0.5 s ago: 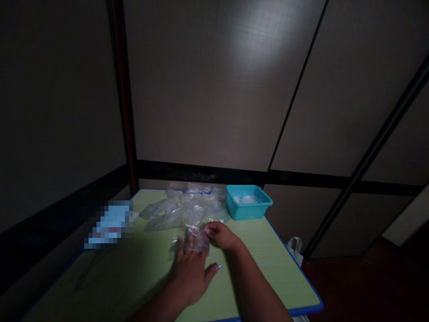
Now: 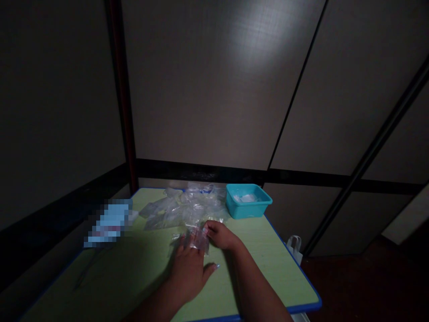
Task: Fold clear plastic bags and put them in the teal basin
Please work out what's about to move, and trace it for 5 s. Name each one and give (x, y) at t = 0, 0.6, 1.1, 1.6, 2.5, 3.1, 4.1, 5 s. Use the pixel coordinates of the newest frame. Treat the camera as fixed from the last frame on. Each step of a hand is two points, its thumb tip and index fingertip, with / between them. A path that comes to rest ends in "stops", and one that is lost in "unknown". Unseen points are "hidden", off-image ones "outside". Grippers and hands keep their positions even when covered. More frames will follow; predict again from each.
left hand: (217, 264)/(208, 238) (185, 259)/(183, 232) (182, 245)/(178, 224) (195, 250)/(201, 229) (198, 252)/(200, 233) (193, 247)/(197, 228) stops
right hand: (206, 230)/(206, 235) (204, 233)/(203, 237) (206, 236)/(201, 236) (204, 235)/(200, 233) (204, 233)/(200, 229) (202, 237)/(199, 229) (197, 265)/(196, 237) (196, 258)/(198, 234)

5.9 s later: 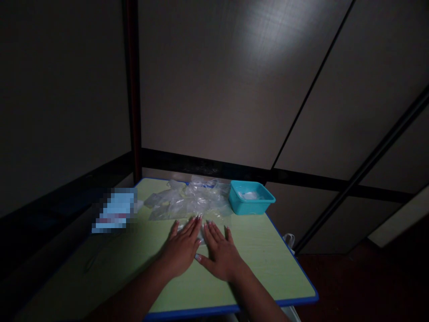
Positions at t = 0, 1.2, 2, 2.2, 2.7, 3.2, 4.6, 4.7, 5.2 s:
folded clear plastic bag: (200, 236) (193, 232) (191, 233) stops
left hand: (199, 240)/(203, 220) (186, 224)/(186, 221) (185, 226)/(190, 223) (187, 226)/(194, 225) (189, 229)/(196, 231) (181, 232)/(194, 232) (185, 226)/(190, 221) (185, 228)/(191, 223) (187, 235)/(192, 234)
right hand: (199, 259)/(203, 226) (199, 258)/(198, 234) unknown

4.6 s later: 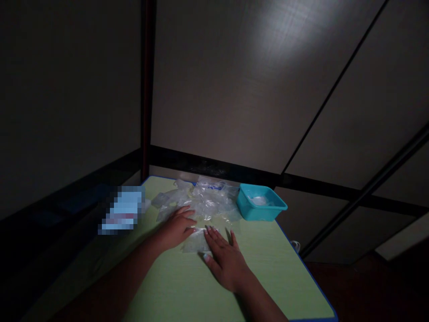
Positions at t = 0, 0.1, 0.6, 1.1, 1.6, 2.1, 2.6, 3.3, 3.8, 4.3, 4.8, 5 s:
folded clear plastic bag: (199, 240) (199, 239) (200, 240) (200, 240) (199, 241) (206, 243) (210, 237) stops
left hand: (194, 229)/(199, 224) (194, 232)/(200, 227) (197, 239)/(201, 239) (196, 226)/(204, 215) (197, 231)/(205, 215) (205, 247)/(208, 228) (203, 248)/(208, 231) (207, 250)/(207, 230) (212, 254)/(208, 230) stops

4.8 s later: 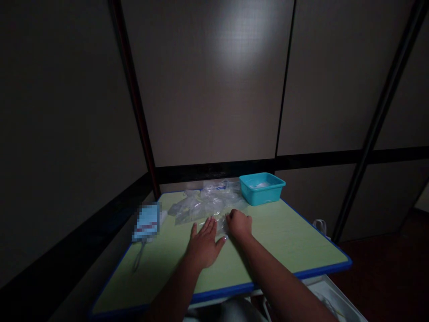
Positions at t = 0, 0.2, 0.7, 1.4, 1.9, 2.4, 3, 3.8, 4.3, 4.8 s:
right hand: (229, 215)/(231, 218) (227, 214)/(230, 219) (225, 212)/(227, 218) (225, 215)/(228, 218) (225, 215)/(228, 218) (223, 221)/(227, 222) (226, 222)/(228, 212) (219, 214)/(218, 208) (217, 221)/(227, 208) (211, 229)/(216, 212)

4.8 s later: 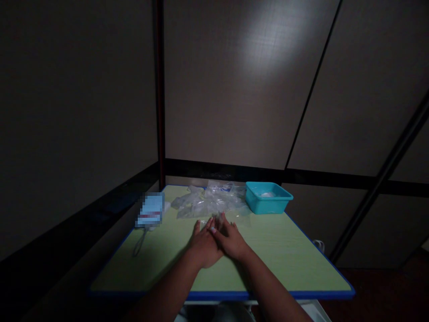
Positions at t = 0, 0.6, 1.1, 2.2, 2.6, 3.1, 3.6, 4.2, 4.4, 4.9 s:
folded clear plastic bag: (215, 223) (215, 222) (215, 224) (212, 230) (206, 228) (205, 229) (205, 229) stops
left hand: (227, 247)/(227, 222) (226, 248)/(225, 222) (225, 248)/(221, 220) (212, 242)/(212, 228) (210, 244)/(210, 231) (201, 229)/(200, 228) (202, 227)/(200, 230) (200, 226)/(198, 230) (200, 227)/(199, 225) (201, 232)/(206, 219)
right hand: (213, 229)/(219, 213) (219, 226)/(217, 214) (219, 226)/(217, 215) (217, 226)/(215, 212) (209, 230)/(206, 215) (206, 232)/(204, 217) (202, 236)/(204, 216) (205, 244)/(208, 221) (206, 244)/(207, 223) (206, 246)/(210, 218)

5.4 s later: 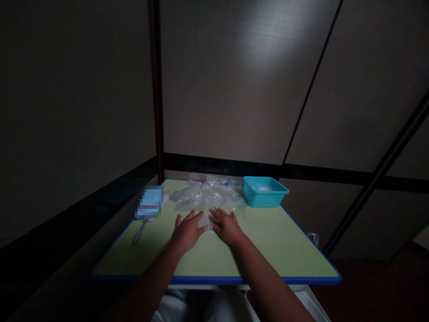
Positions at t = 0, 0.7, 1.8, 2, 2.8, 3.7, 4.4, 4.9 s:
left hand: (203, 226)/(204, 212) (213, 234)/(215, 221) (203, 229)/(201, 216) (205, 230)/(202, 216) (207, 233)/(202, 217) (208, 233)/(203, 218) (215, 211)/(216, 205) (212, 215)/(212, 209)
right hand: (212, 227)/(207, 217) (212, 232)/(210, 214) (216, 216)/(215, 210) (227, 206)/(223, 202) (229, 207)/(224, 211) unknown

